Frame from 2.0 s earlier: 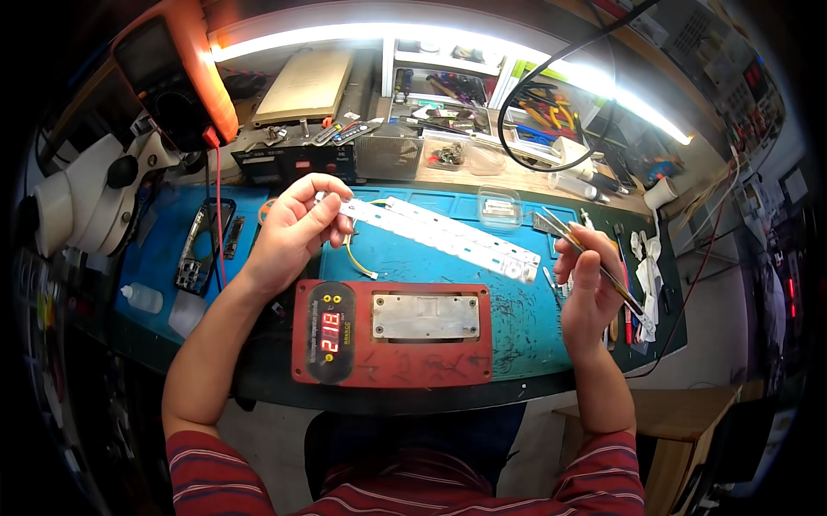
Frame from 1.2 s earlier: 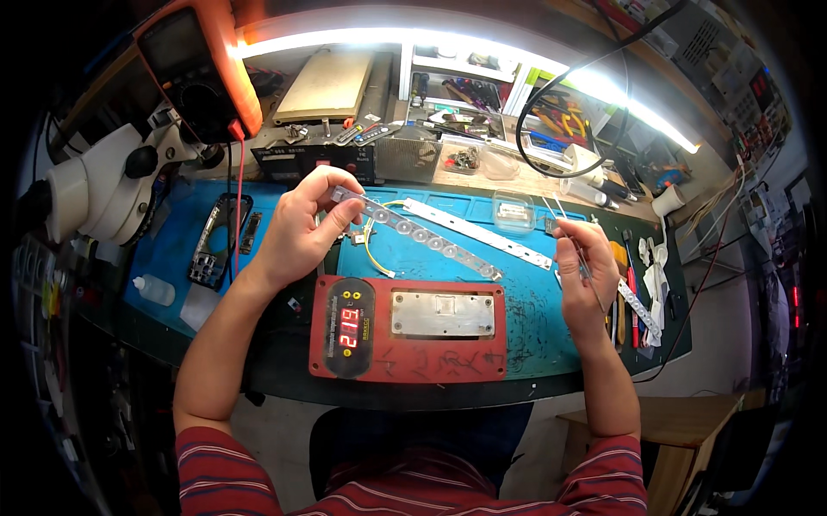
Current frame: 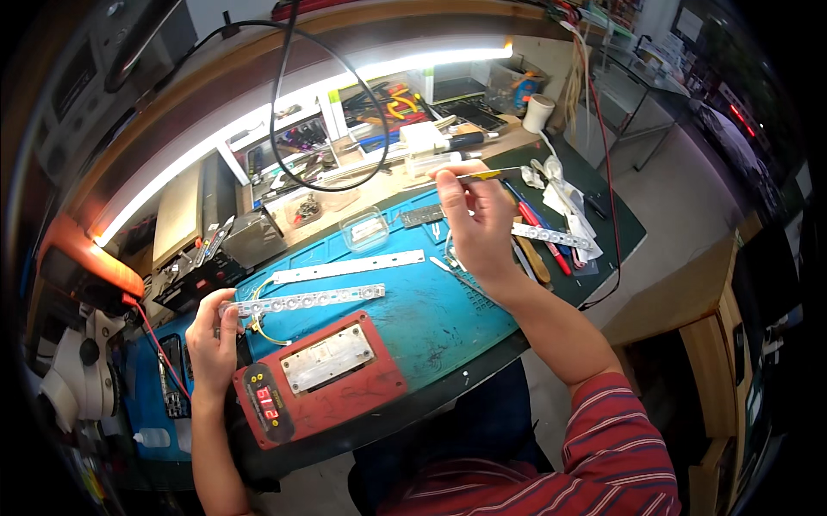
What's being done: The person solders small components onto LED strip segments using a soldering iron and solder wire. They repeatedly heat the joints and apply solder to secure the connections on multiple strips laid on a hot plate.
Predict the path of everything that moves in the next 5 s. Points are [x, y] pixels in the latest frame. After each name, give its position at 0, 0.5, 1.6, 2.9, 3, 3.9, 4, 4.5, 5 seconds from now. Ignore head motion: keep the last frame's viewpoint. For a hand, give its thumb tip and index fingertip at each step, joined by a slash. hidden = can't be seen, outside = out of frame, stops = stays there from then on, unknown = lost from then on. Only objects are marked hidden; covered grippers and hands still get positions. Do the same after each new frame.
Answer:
metal tweezers with yellow band: [473, 178] [460, 162] [438, 119] [337, 237] [337, 235] [380, 212] [389, 190] [407, 184] [409, 174]
left hand: [232, 307]/[232, 294] [237, 309]/[235, 306] [249, 310]/[243, 308] [229, 305]/[229, 292] [228, 305]/[228, 292] [230, 311]/[228, 297] stops
right hand: [443, 178]/[436, 175] [458, 170]/[447, 166] [438, 136]/[444, 128] [352, 244]/[358, 237] [350, 244]/[356, 237] [376, 183]/[378, 167] [386, 169]/[391, 148] [385, 185]/[402, 186] [388, 181]/[412, 181]

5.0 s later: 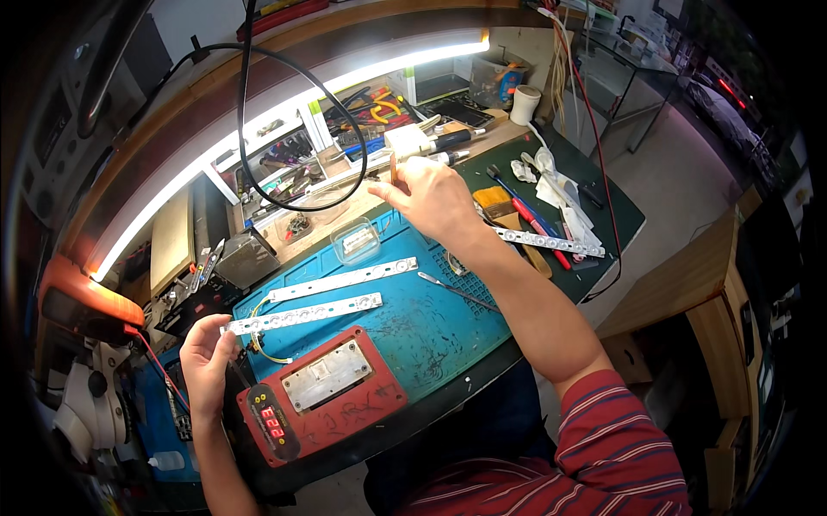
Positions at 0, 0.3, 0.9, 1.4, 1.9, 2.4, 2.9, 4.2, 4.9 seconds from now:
metal tweezers with yellow band: [394, 178] [394, 178] [398, 179] [396, 178] [401, 173] [399, 173] [396, 179] [579, 333] [506, 310]
right hand: [372, 188]/[398, 185] [370, 190]/[396, 187] [374, 196]/[402, 194] [382, 194]/[401, 192] [386, 191]/[408, 192] [384, 192]/[407, 197] [386, 199]/[410, 200] [569, 333]/[562, 333] [503, 314]/[501, 307]

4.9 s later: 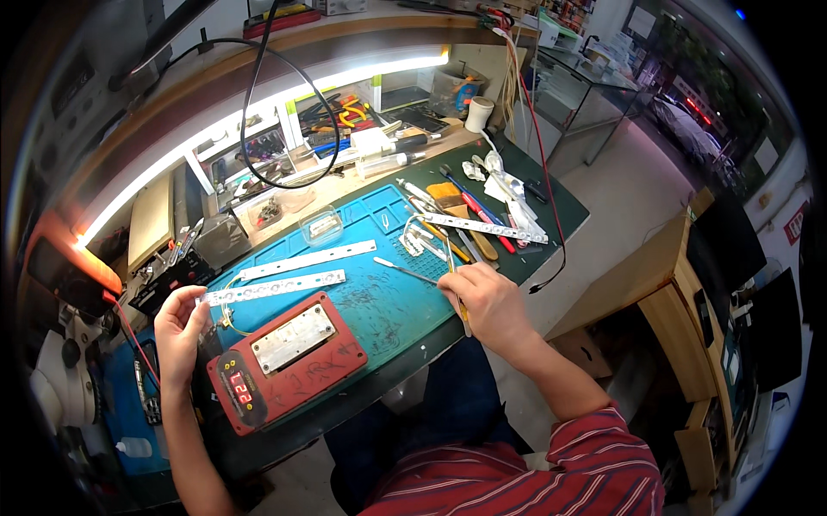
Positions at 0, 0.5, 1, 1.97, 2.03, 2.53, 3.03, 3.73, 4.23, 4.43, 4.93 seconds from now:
metal tweezers with yellow band: [456, 286] [433, 271] [393, 214] [362, 193] [362, 192] [382, 178] [357, 200] [358, 180] [354, 185] stops
thin metal scraper tool: [424, 279] [402, 252] [379, 232] [401, 251] stops
right hand: [453, 291]/[451, 283] [423, 269]/[423, 260] [383, 211]/[375, 195] [348, 210]/[362, 212] [349, 210]/[362, 211] [367, 188]/[383, 179] [351, 214]/[364, 203] [348, 201]/[361, 197] [343, 201]/[362, 206] stops

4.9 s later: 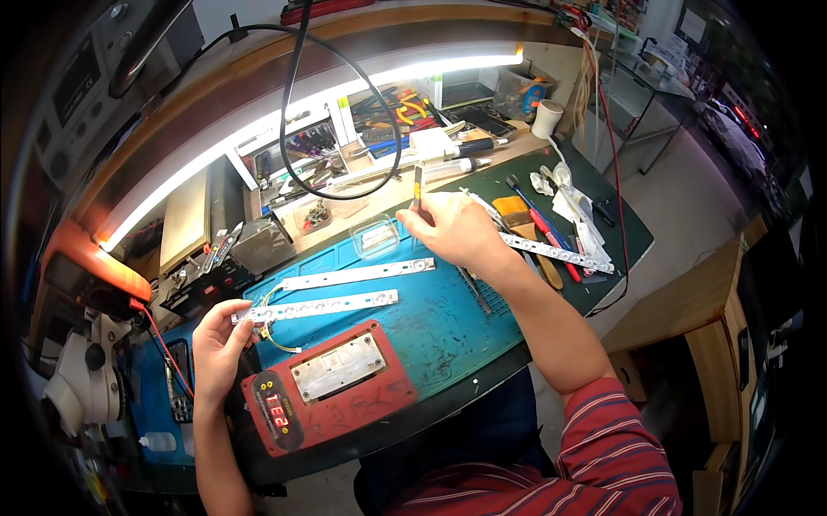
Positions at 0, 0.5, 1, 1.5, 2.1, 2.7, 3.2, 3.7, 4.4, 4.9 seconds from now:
white LED strip with round lenses: [318, 307] [319, 307] [319, 305] [320, 307] [319, 307] [305, 307] [301, 306] [309, 305] [317, 304] [319, 305]
left hand: [250, 321]/[250, 305] [251, 322]/[250, 305] [252, 321]/[252, 305] [253, 322]/[253, 304] [257, 320]/[257, 302] [238, 310]/[244, 300] [235, 307]/[241, 290] [246, 312]/[247, 288] [251, 317]/[254, 293] [254, 319]/[256, 295]

